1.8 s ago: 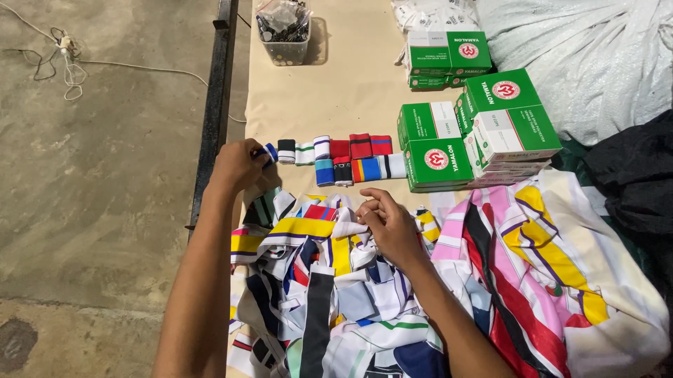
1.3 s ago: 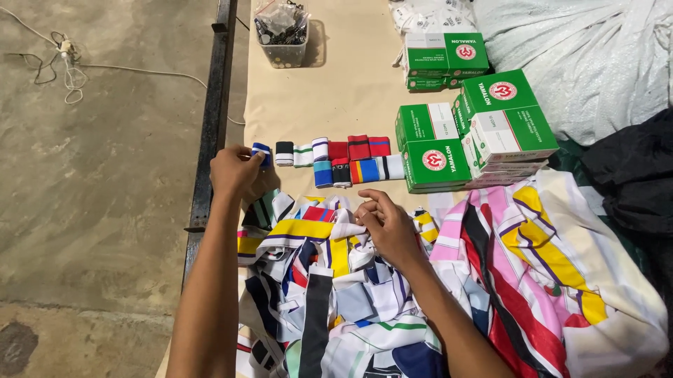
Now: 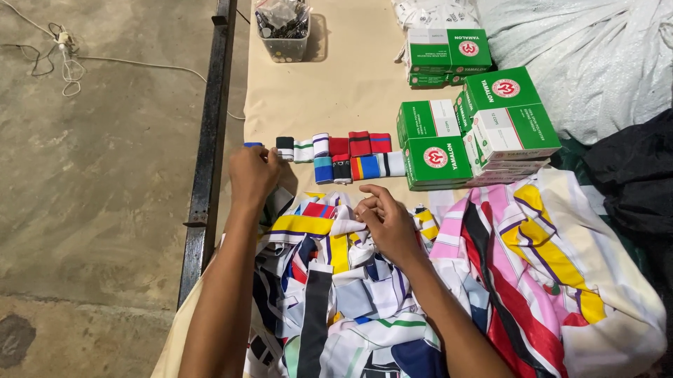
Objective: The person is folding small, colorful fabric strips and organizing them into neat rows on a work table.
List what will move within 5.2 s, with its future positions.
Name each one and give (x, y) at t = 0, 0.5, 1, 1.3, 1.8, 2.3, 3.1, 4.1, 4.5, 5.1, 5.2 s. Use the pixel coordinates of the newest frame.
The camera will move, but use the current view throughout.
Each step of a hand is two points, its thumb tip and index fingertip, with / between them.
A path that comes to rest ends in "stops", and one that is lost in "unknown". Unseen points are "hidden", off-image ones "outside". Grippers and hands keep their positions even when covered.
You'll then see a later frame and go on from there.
black and white folded strip: (285, 148) (282, 151) (271, 152) stops
left hand: (275, 152)/(271, 153) (278, 158)/(276, 162) (264, 157)/(258, 157) (257, 161)/(253, 152) (299, 160)/(294, 165) (287, 158)/(280, 162) (303, 161)/(291, 159) (300, 162)/(291, 157) (295, 153)/(292, 148) (299, 164)/(292, 168) (296, 161)/(290, 166)

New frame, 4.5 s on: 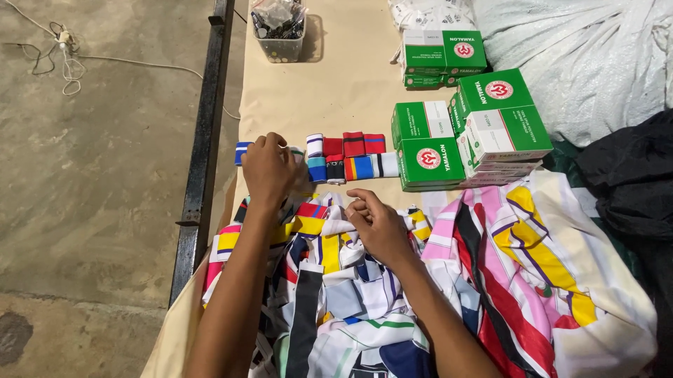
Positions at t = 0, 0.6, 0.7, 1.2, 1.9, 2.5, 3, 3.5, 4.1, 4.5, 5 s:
white folded strip with green stripes: (297, 153) (294, 154) (292, 153) (282, 151) stops
white folded strip with purple stripe: (314, 145) (314, 145) (314, 145) (314, 145) (315, 142) (314, 142) (300, 146) (306, 143) (351, 193) (339, 211) (329, 185)
left hand: (289, 152)/(285, 147) (293, 163)/(285, 167) (290, 160)/(284, 164) (282, 157)/(271, 151) (319, 151)/(306, 155) (314, 154)/(304, 158) (293, 159)/(287, 162) (303, 155)/(302, 154) (351, 207)/(344, 192) (333, 212)/(334, 198) (324, 201)/(319, 192)
right hand: (351, 211)/(348, 195) (351, 212)/(348, 196) (350, 212)/(348, 195) (350, 211)/(348, 195) (351, 211)/(348, 196) (350, 211)/(347, 195) (351, 210)/(348, 195) (358, 202)/(353, 188) (354, 206)/(350, 193) (348, 215)/(340, 206) (339, 182)/(339, 166)

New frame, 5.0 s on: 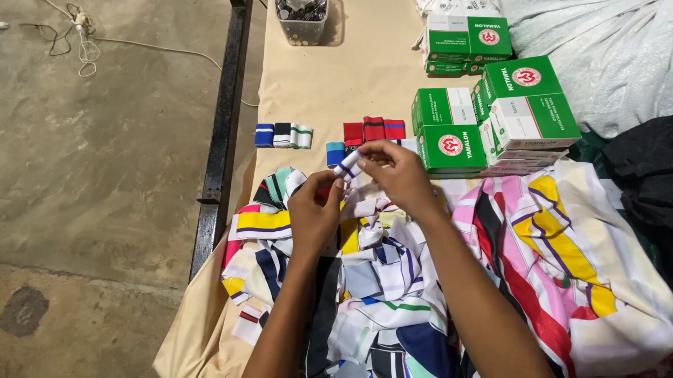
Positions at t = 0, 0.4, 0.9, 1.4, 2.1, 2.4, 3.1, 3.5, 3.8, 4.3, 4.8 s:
white folded strip with purple stripe: (349, 166) (322, 137) (315, 138) stops
plain red folded strip: (353, 132) (353, 134) (352, 135) (351, 136) (342, 122) (335, 124) (333, 134) (335, 133) (333, 136) (339, 135) (339, 135)
left hand: (343, 183)/(338, 174) (345, 198)/(348, 191) (347, 200)/(347, 194) stops
right hand: (359, 164)/(359, 148) (326, 129)/(320, 124) (321, 129)/(315, 121) (354, 132)/(350, 126) (345, 121)/(344, 115) (339, 119)/(337, 114) (337, 133)/(333, 131) (337, 126)/(332, 123) (333, 131)/(329, 127) (376, 119)/(370, 118) (371, 135)/(371, 125)

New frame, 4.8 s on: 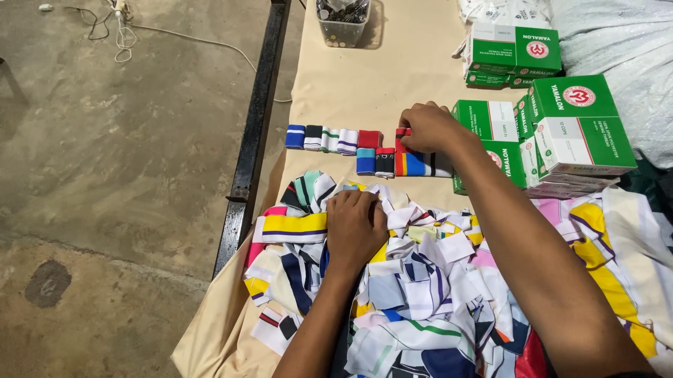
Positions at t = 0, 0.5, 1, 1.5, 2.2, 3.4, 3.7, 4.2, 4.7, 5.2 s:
red folded strip with blue stripe: (429, 139) (429, 139) (429, 139) (428, 139) (426, 140) (412, 138) (409, 141) stops
right hand: (403, 142)/(403, 132) (402, 140)/(400, 131) (397, 128)/(395, 118) (394, 127)/(392, 118) (436, 130)/(426, 130) (410, 130)/(407, 121) (406, 129)/(400, 119) (403, 130)/(390, 121) (406, 174)/(389, 126) (400, 176)/(391, 130)

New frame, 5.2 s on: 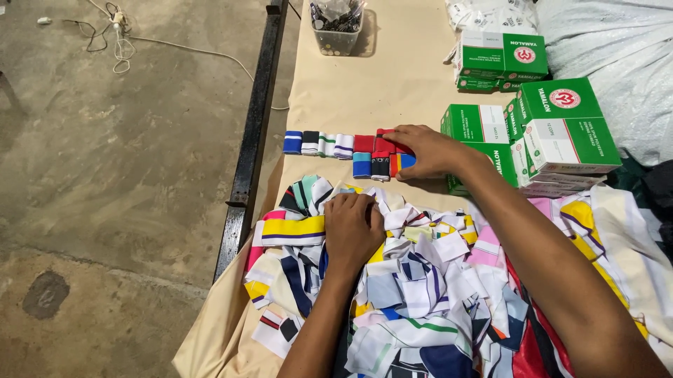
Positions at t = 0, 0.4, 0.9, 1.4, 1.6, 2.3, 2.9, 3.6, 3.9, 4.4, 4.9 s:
white, yellow and green fabric strip: hidden hidden hidden (444, 258) (493, 264) (641, 296) (542, 362) (453, 348) (471, 335) (451, 345) (437, 306)
left hand: (377, 209)/(375, 201) (376, 209)/(374, 202) (371, 211)/(370, 205) (405, 254)/(394, 224) (479, 306)/(471, 262) (425, 270)/(432, 248) outside (434, 282)/(425, 262) (472, 271)/(510, 246) (440, 286)/(453, 271) (438, 305)/(433, 298)
right hand: (395, 180)/(385, 136) (391, 168)/(390, 130) (435, 186)/(416, 165) (484, 264)/(462, 255) (522, 269)/(500, 254) outside (574, 339)/(560, 325) outside outside (479, 342)/(472, 323) (442, 302)/(443, 281)

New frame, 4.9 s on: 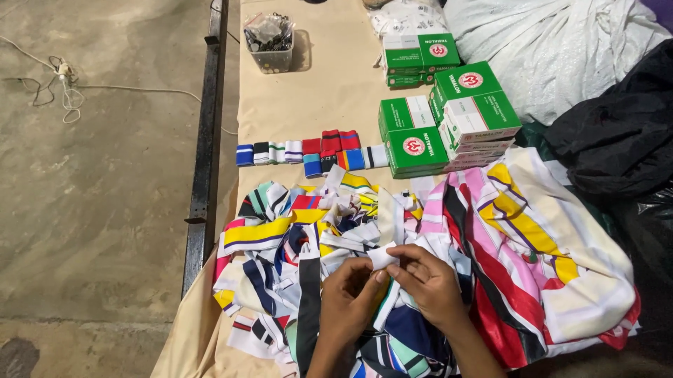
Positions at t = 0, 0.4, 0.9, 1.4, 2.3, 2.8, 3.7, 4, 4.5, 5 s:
white, yellow and green fabric strip: (385, 275) (382, 274) (382, 286) (385, 289) (382, 287) (383, 279) (383, 291) (383, 291) (372, 284) (373, 280)
left hand: (383, 272)/(380, 269) (381, 274)/(376, 268) (378, 289)/(379, 284) (380, 290)/(377, 285) (380, 288)/(381, 285) (386, 294)/(387, 289) (382, 299)/(385, 289) (381, 296)/(382, 289) (371, 289)/(368, 284) (375, 290)/(363, 274)
right hand: (391, 271)/(389, 253) (390, 275)/(389, 260) (395, 289)/(392, 280) (397, 287)/(391, 275) (395, 294)/(390, 282) (395, 295)/(389, 280) (400, 296)/(392, 292) (395, 294)/(389, 272) (383, 299)/(391, 266) (389, 294)/(391, 276)

